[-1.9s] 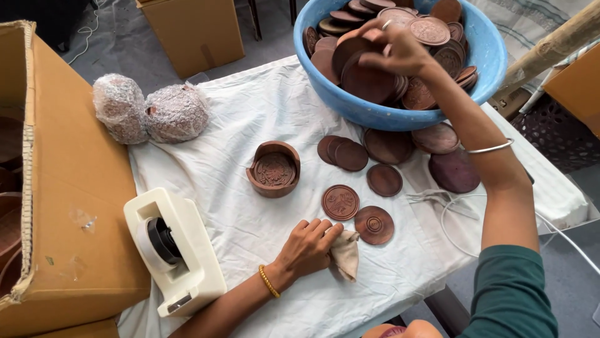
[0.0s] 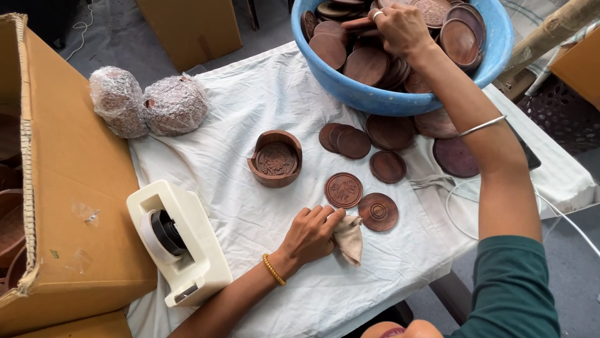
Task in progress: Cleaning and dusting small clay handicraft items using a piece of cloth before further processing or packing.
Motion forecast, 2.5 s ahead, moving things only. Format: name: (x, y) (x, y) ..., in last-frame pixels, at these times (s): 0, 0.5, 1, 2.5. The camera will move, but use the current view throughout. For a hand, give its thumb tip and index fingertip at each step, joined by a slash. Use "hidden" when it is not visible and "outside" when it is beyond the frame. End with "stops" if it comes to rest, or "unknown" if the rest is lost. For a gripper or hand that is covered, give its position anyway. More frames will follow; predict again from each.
right hand: (381, 27)/(377, 10) (439, 6)/(462, 9) (396, 13)/(409, 12) (379, 14)/(383, 13)

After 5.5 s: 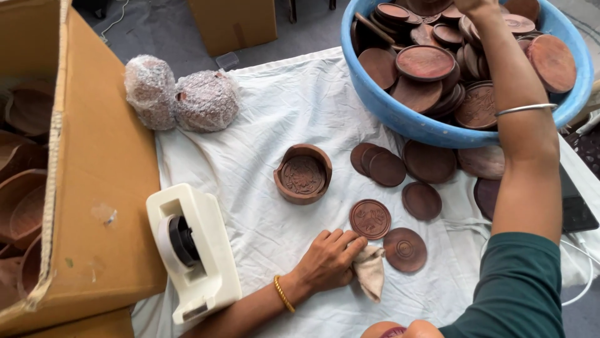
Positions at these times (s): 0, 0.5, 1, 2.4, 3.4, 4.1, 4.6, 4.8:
round brown coaster with recessed centre: hidden (310, 133) (307, 167) (307, 178) stops
right hand: (429, 2)/(432, 5) (320, 99)/(309, 93) (309, 146)/(301, 138) unknown

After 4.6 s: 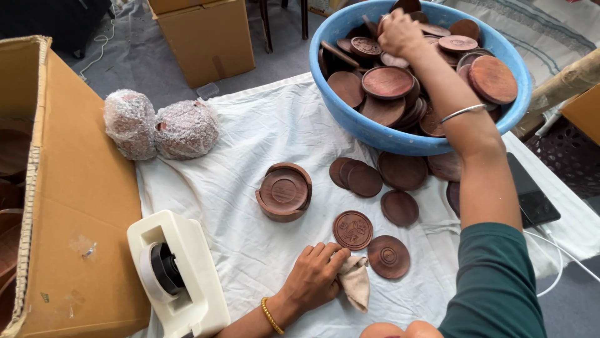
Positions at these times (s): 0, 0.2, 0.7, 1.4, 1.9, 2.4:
dark brown round coaster: hidden hidden hidden (366, 42) (365, 41) (371, 30)
right hand: (383, 31)/(387, 22) (362, 49)/(369, 33) (381, 22)/(392, 17) (392, 57)/(377, 50) (375, 30)/(371, 29) (381, 22)/(386, 20)

